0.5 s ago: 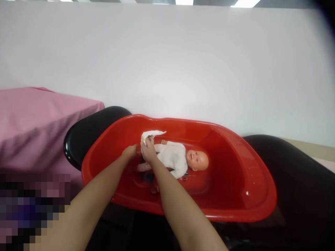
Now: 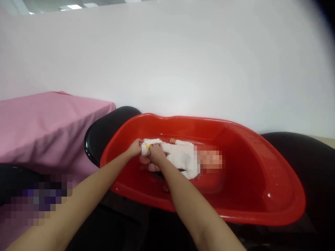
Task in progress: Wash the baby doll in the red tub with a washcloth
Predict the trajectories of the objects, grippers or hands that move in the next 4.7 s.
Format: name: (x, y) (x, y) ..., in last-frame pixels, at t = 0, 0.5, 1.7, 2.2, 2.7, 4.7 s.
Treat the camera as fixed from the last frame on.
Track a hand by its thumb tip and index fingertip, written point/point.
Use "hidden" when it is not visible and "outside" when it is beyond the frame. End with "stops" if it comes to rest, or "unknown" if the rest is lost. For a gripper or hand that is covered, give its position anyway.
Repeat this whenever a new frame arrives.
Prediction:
white patterned washcloth: (149, 146) (156, 140) (164, 132) (146, 148) (148, 145) (155, 142)
right hand: (147, 154)/(146, 146) (157, 143)/(154, 137) (157, 135)/(154, 131) (153, 150)/(151, 142) (152, 150)/(158, 139) (151, 150)/(155, 138)

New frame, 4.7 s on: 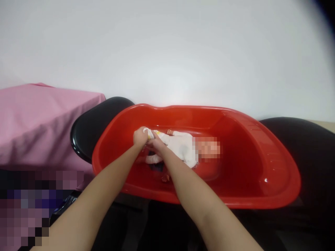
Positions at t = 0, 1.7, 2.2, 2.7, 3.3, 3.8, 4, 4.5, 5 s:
white patterned washcloth: (152, 135) (156, 140) (153, 142) (150, 144) (146, 140) (147, 127) (154, 127) (173, 132) (174, 133)
baby doll with white body: (179, 148) (180, 148) (180, 148) (180, 149) (175, 151) (176, 150) (177, 151) (182, 155) (180, 155)
left hand: (147, 130)/(147, 130) (150, 148)/(150, 147) unknown

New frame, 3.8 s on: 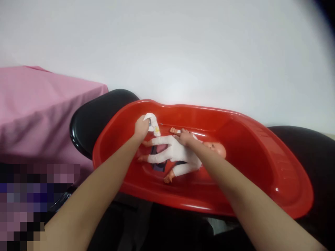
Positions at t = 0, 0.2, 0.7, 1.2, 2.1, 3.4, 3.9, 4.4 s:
white patterned washcloth: (152, 124) (160, 125) (178, 132) (180, 132) hidden (166, 129) (179, 171) outside
baby doll with white body: (180, 151) (181, 152) (186, 156) (185, 156) (185, 157) (184, 157) (194, 161) (209, 169)
left hand: (149, 119)/(152, 119) (156, 119)/(157, 117) (183, 134)/(180, 129) (183, 137)/(181, 133) unknown
right hand: (174, 135)/(176, 135) (176, 137)/(176, 135) (180, 144)/(178, 138) (178, 145)/(177, 141) (178, 147)/(176, 141) (177, 147)/(176, 140) (193, 154)/(187, 142) outside

